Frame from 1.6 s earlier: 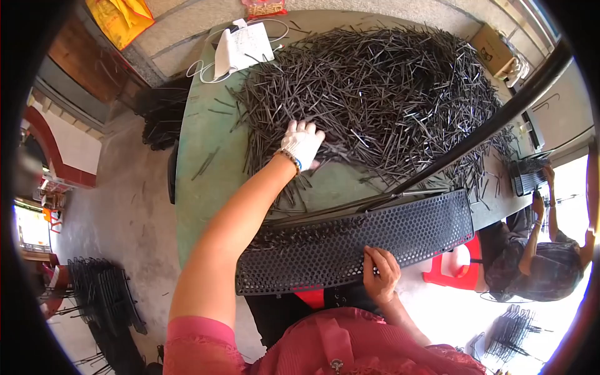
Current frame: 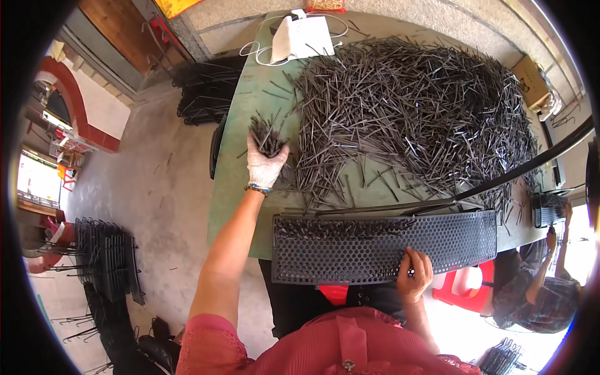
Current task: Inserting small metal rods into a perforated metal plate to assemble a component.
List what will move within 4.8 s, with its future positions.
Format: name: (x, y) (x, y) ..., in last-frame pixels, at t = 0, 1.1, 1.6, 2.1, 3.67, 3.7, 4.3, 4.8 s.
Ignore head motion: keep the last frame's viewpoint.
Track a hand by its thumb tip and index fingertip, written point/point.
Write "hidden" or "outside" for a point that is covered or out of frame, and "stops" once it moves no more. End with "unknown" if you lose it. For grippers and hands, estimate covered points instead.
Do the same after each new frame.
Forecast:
bundle of thin dark metal rods: (268, 139) (287, 131) (239, 161) (293, 298) (294, 294) (293, 294) (298, 295) (300, 296)
left hand: (280, 140)/(263, 126) (296, 143)/(296, 149) (252, 171)/(258, 155) (304, 320)/(313, 304) (304, 305)/(309, 291) (303, 305)/(308, 291) (308, 314)/(313, 295) (311, 318)/(312, 294)
right hand: (408, 256)/(409, 250) (409, 254)/(410, 247) (404, 259)/(405, 250) (308, 277)/(308, 270) (283, 225)/(285, 215) (282, 226)/(284, 217) (278, 236)/(275, 225) (284, 233)/(280, 223)

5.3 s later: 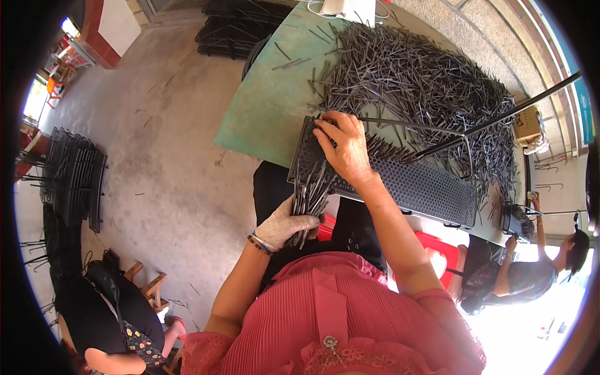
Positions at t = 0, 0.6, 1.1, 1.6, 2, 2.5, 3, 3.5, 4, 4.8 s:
bundle of thin dark metal rods: (309, 203) (321, 198) (312, 204) (308, 201) (306, 200) (312, 202) (309, 199) stops
left hand: (318, 220)/(321, 204) (327, 230)/(332, 205) (320, 212)/(327, 208) (318, 210)/(324, 208) (319, 211)/(322, 203) (322, 216)/(328, 206) (318, 211)/(322, 206) (320, 213)/(323, 209) (320, 212)/(323, 206) (314, 207)/(318, 203)
right hand: (320, 133)/(321, 122) (311, 167)/(309, 167) (337, 124)/(337, 117) (327, 135)/(328, 126) (347, 169)/(346, 162) (345, 153)/(342, 160) (341, 127)/(345, 122) (338, 132)/(343, 127) (331, 149)/(337, 143) (352, 125)/(355, 122)

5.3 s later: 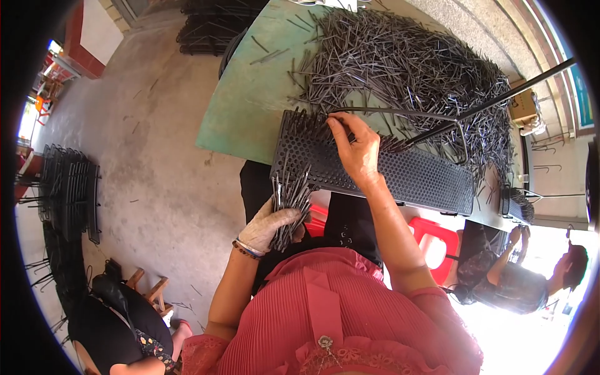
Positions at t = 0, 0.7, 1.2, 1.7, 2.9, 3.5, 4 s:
bundle of thin dark metal rods: (290, 204) (280, 205) (279, 203) (268, 199) (301, 203) (306, 202) (307, 201)
left hand: (297, 210)/(304, 202) (288, 213)/(293, 196) (293, 220)/(292, 197) (278, 220)/(270, 183) (313, 212)/(317, 200) (317, 212)/(320, 198) (316, 212)/(322, 201)
right hand: (331, 123)/(334, 116) (319, 134)/(319, 125) (319, 134)/(312, 120) (286, 165)/(291, 158) (341, 125)/(342, 117) (342, 128)/(343, 121) (341, 130)/(341, 123)

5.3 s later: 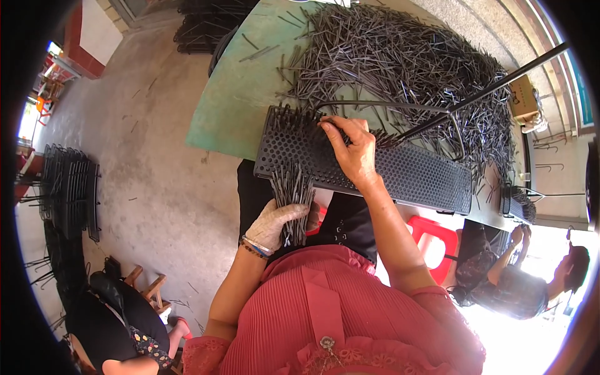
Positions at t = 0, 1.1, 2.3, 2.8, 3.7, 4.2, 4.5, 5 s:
bundle of thin dark metal rods: (293, 198) (295, 202) (307, 195) (316, 200) (296, 209) (294, 204) (316, 202) (312, 201)
thin dark metal rod: hidden hidden (321, 190) (341, 157) (322, 161) (326, 158) hidden hidden
left hand: (304, 208)/(311, 199) (305, 208)/(313, 200) (321, 202)/(327, 197) (330, 212)/(334, 205) (316, 220)/(315, 213) (311, 218)/(314, 206) (332, 210)/(335, 205) (325, 214)/(330, 207)
right hand: (326, 128)/(327, 119) (323, 127)/(325, 117) (320, 179)/(319, 175) (352, 140)/(345, 141) (330, 131)/(331, 122) (333, 193)/(325, 180) (357, 139)/(364, 123) (349, 128)/(353, 109)

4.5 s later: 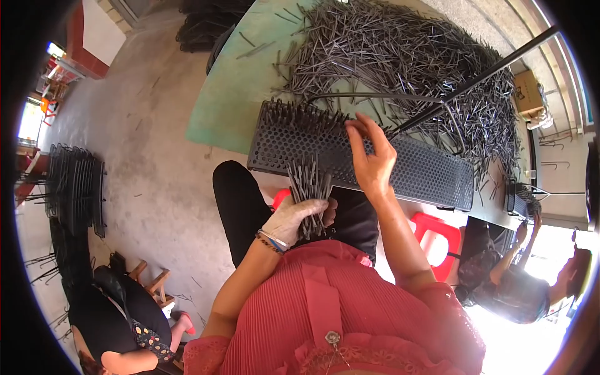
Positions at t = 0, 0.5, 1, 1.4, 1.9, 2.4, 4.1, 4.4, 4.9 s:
bundle of thin dark metal rods: (309, 195) (306, 194) (300, 193) (297, 194) (275, 187) (266, 189) (270, 189) stops
thin dark metal rod: hidden hidden hidden hidden (297, 178) (277, 126) hidden hidden hidden
left hand: (325, 202)/(329, 198) (318, 207)/(324, 200) (314, 206)/(318, 200) (311, 206)/(314, 200) (289, 198)/(292, 188) (280, 197)/(285, 193) (284, 200)/(287, 195) (288, 205)/(291, 191) (283, 197)/(288, 192)
right hand: (350, 132)/(357, 116) (343, 121)/(346, 101) (338, 120)/(335, 100) (333, 129)/(331, 116) (291, 163)/(293, 163) (285, 108)/(286, 103) (271, 122)/(268, 112) (270, 155)/(274, 155) (289, 109)/(291, 101)

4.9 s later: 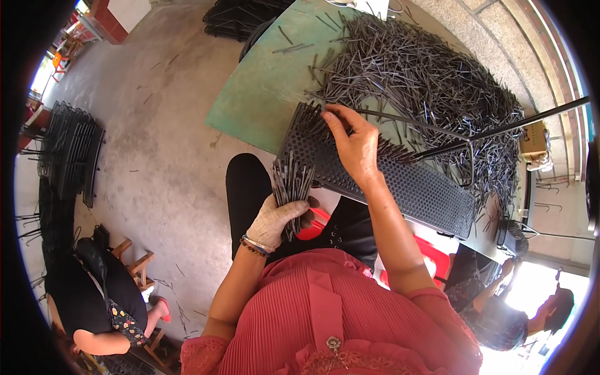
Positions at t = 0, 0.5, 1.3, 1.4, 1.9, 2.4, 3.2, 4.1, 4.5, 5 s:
thin dark metal rod: hidden hidden hidden hidden hidden (334, 142) (330, 128) hidden hidden hidden
left hand: (304, 202)/(308, 198) (305, 203)/(308, 200) (312, 210)/(312, 199) (311, 209)/(312, 201) (303, 201)/(308, 198) (306, 199)/(310, 191) (307, 203)/(307, 194) (310, 204)/(312, 197) (311, 203)/(313, 196) (315, 195)/(317, 191)
right hand: (327, 117)/(329, 109) (324, 120)/(328, 112) (309, 131)/(308, 120) (309, 129)/(310, 118) (310, 159)/(314, 153) (345, 125)/(341, 121) (337, 122)/(337, 118) (322, 136)/(318, 122) (329, 139)/(333, 127) (343, 149)/(340, 148)

